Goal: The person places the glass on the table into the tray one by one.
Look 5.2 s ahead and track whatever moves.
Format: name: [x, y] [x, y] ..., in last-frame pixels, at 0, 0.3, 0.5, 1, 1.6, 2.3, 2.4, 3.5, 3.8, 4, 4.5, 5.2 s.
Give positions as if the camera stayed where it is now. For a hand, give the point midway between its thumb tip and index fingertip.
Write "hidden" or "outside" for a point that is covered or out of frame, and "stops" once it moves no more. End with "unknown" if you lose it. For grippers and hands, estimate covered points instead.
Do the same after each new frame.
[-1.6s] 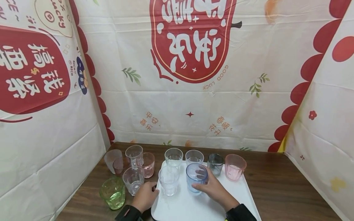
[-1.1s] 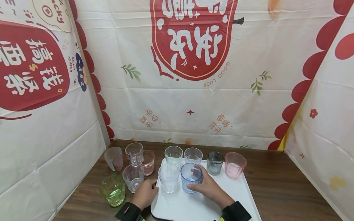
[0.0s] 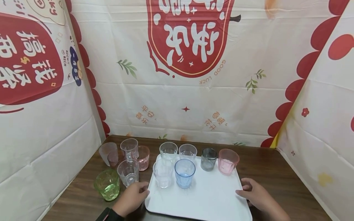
green glass: [107, 185] [107, 185] [107, 185] [107, 184] [107, 185] [107, 185] [107, 185] [103, 181] [105, 175] [108, 172] [130, 165] [183, 175]
left hand: [155, 188] [144, 183] [129, 175] [109, 174] [109, 175] [111, 180] [112, 180] [108, 176] [109, 169] [114, 165] [136, 159] [188, 170]

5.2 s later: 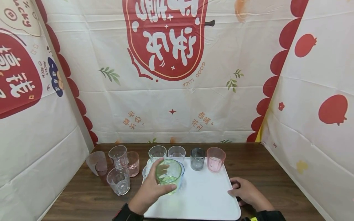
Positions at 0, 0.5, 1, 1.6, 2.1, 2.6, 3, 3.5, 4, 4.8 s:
green glass: [169, 176] [197, 180] [204, 180] [201, 175] stops
left hand: [175, 171] [204, 178] [210, 177] [207, 172] [204, 176] [198, 186] [189, 196] [149, 178] [106, 167] [107, 175]

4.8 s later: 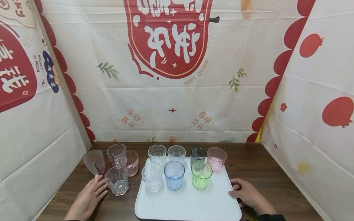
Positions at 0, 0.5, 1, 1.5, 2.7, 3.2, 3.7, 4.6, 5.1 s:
clear faceted glass: [117, 180] [119, 181] [119, 181] [120, 184] [139, 187] [152, 191] [177, 194] [227, 195] [228, 183]
left hand: [105, 175] [116, 174] [125, 176] [126, 177] [147, 180] [159, 184] [184, 189] [234, 191] [236, 180]

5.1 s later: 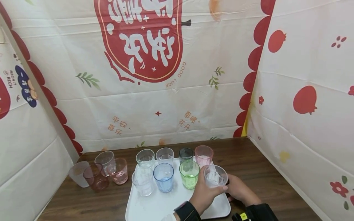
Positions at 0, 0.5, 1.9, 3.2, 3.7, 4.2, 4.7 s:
clear faceted glass: [215, 179] [212, 175] stops
left hand: [222, 175] [218, 170] [207, 190] [96, 179] [55, 178] [51, 178] [73, 164]

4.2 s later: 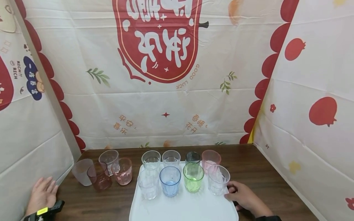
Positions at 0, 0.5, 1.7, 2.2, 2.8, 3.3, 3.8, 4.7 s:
frosted glass: [84, 172] [85, 172] [84, 175] [74, 185] [59, 199] [98, 194] [128, 199] [147, 206]
left hand: [53, 176] [77, 162] [89, 169] unknown

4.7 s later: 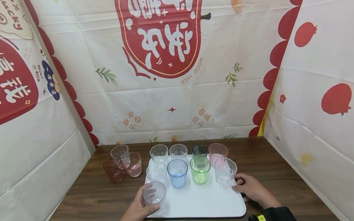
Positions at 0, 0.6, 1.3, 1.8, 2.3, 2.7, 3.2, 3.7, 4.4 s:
dark red glass: [114, 170] [114, 170] [114, 170] [114, 170] [114, 170] [114, 170] [114, 170] [115, 170] [111, 178]
left hand: [161, 193] [151, 197] [117, 176] [83, 173] [75, 175] [92, 166] [108, 162] [122, 164] [117, 170]

